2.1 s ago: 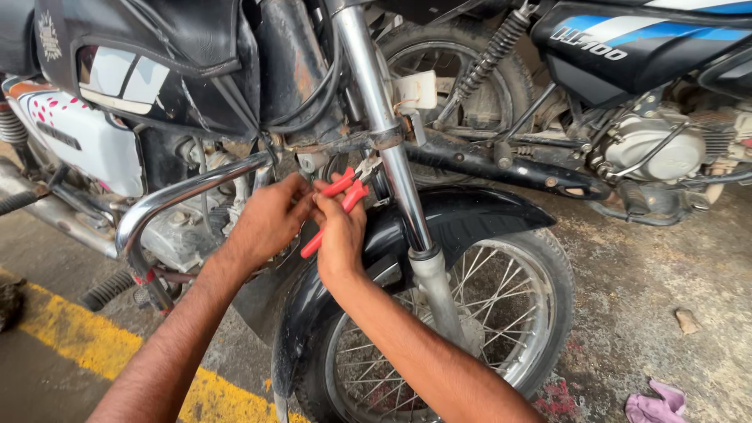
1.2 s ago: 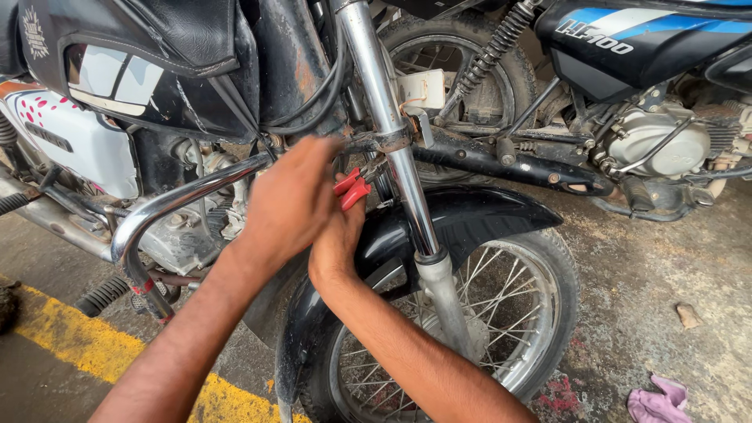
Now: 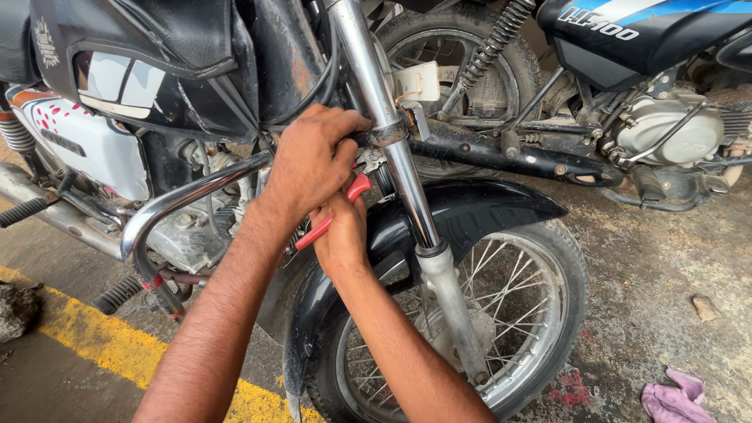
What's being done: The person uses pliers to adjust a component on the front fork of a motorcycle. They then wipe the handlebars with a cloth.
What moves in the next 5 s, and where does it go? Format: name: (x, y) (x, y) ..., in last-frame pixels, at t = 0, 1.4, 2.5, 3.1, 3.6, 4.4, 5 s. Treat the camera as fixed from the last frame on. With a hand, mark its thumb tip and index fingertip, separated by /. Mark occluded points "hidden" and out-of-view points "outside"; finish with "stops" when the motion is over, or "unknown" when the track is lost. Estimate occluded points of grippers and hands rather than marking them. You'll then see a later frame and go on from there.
red-handled pliers: (354, 192) (356, 184) (350, 180) (353, 179) stops
left hand: (346, 143)/(364, 126) (345, 125)/(365, 116) (339, 126)/(360, 118) (343, 122)/(363, 114) stops
right hand: (329, 180)/(331, 161) (340, 163)/(331, 163) (329, 168)/(328, 156) (330, 162)/(329, 146) (347, 167)/(327, 154) (331, 164)/(327, 154) (335, 165)/(332, 153)

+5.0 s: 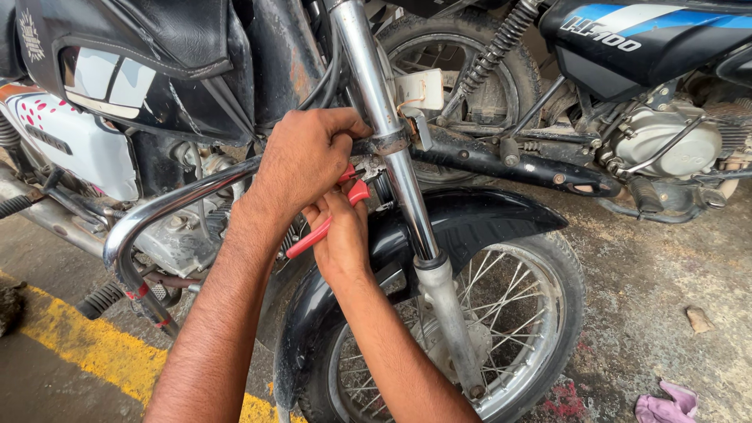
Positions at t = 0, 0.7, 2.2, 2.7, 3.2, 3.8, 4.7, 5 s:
red-handled pliers: (351, 192) (350, 192) (342, 206) (398, 177) (449, 84) (495, 35) (522, 48) (526, 48)
left hand: (343, 135)/(364, 130) (340, 137)/(361, 131) (391, 158)/(379, 135) (463, 106)/(446, 89) (503, 28)/(494, 9) outside outside outside
right hand: (328, 181)/(326, 167) (329, 172)/(321, 163) (321, 200)/(324, 185) (368, 166)/(363, 159) (433, 64)/(425, 63) (477, 42)/(475, 26) (506, 37)/(503, 25) (511, 38)/(503, 28)

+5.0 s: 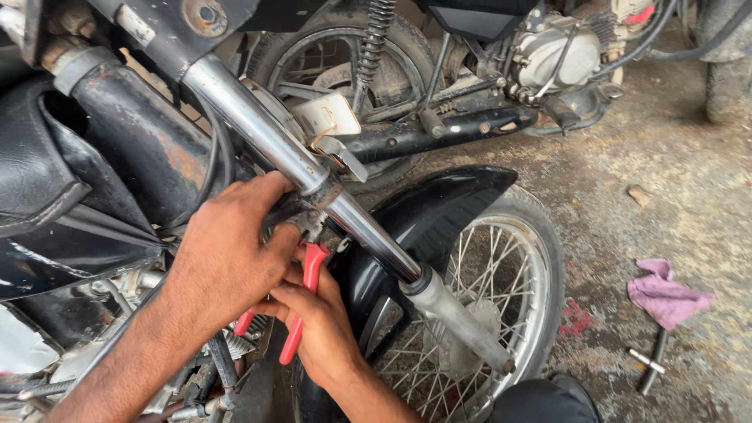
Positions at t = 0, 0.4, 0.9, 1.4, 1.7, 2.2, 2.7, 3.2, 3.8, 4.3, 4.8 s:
red-handled pliers: (308, 264) (327, 257) (309, 252) (263, 292) (285, 281) (320, 269) (320, 269) (302, 282) (292, 264) (289, 268) (287, 269)
left hand: (284, 229)/(288, 187) (310, 220)/(310, 181) (310, 212)/(307, 186) (220, 199)/(211, 183) (239, 192)/(235, 166) (288, 194)/(280, 162) (307, 225)/(298, 198) (322, 265)/(294, 201) (304, 280)/(268, 198) (304, 284)/(264, 199) (304, 282)/(262, 200)
right hand: (280, 277)/(274, 244) (296, 267)/(285, 239) (284, 270)/(270, 263) (209, 303)/(222, 263) (245, 298)/(238, 276) (277, 280)/(272, 256) (285, 276)/(283, 243) (290, 270)/(267, 256) (262, 303)/(268, 258) (244, 338)/(241, 308) (241, 345)/(236, 315)

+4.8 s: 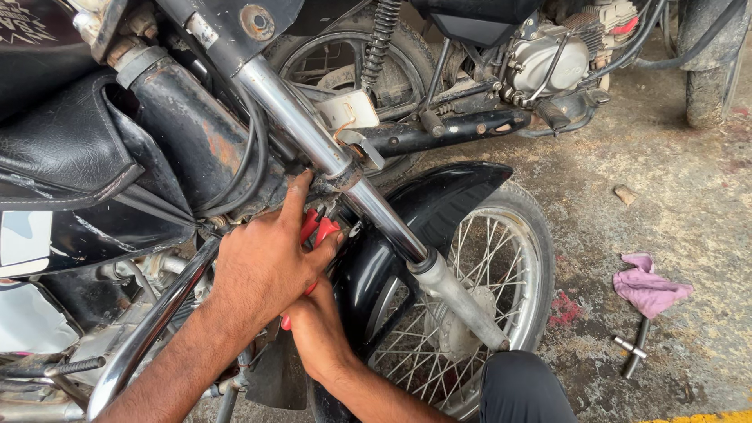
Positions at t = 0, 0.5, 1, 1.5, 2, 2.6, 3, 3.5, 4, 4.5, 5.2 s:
left hand: (338, 241)/(300, 169) (338, 245)/(305, 168) (335, 245)/(293, 171) (332, 246)/(286, 166) (335, 249)/(296, 163) (328, 234)/(286, 165) (326, 235)/(283, 167) (323, 242)/(284, 168) (325, 237)/(287, 171) (329, 243)/(284, 163) (332, 245)/(286, 159)
right hand: (279, 300)/(273, 276) (287, 313)/(276, 281) (292, 272)/(289, 245) (282, 275)/(281, 243) (291, 275)/(268, 252) (271, 279)/(266, 256) (268, 274)/(269, 245) (267, 278)/(267, 256) (268, 285)/(287, 239) (273, 269)/(267, 244) (274, 272)/(275, 246)

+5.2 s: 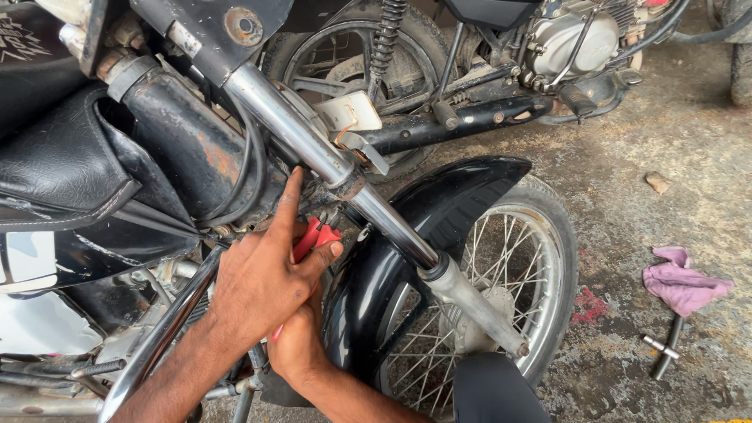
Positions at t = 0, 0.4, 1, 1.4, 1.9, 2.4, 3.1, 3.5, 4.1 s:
left hand: (338, 253)/(289, 165) (338, 256)/(296, 169) (309, 252)/(293, 177) (313, 250)/(294, 173) (304, 249)/(295, 179) (307, 246)/(289, 184) (324, 253)/(284, 193) (337, 283)/(278, 261) (347, 282)/(290, 254)
right hand: (282, 280)/(284, 252) (293, 280)/(277, 258) (293, 310)/(279, 265) (293, 307)/(283, 265) (289, 294)/(279, 254) (293, 293)/(283, 263) (299, 303)/(277, 269) (298, 293)/(276, 265) (313, 269)/(282, 256)

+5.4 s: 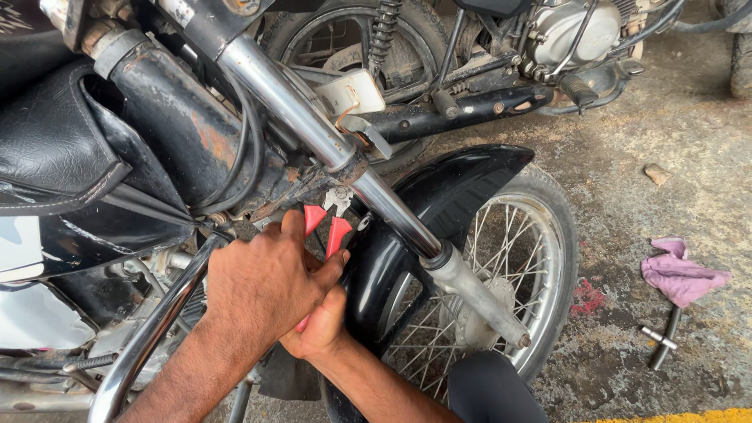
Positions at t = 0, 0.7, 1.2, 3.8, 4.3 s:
red-handled pliers: (323, 233) (329, 241) (335, 248) (299, 237) (303, 238)
left hand: (344, 261)/(287, 241) (321, 247)/(289, 236) (323, 273)/(307, 254) unknown
right hand: (321, 261)/(282, 253) (305, 293)/(292, 267) (312, 280)/(304, 257) (276, 270)/(293, 241) (281, 271)/(296, 244)

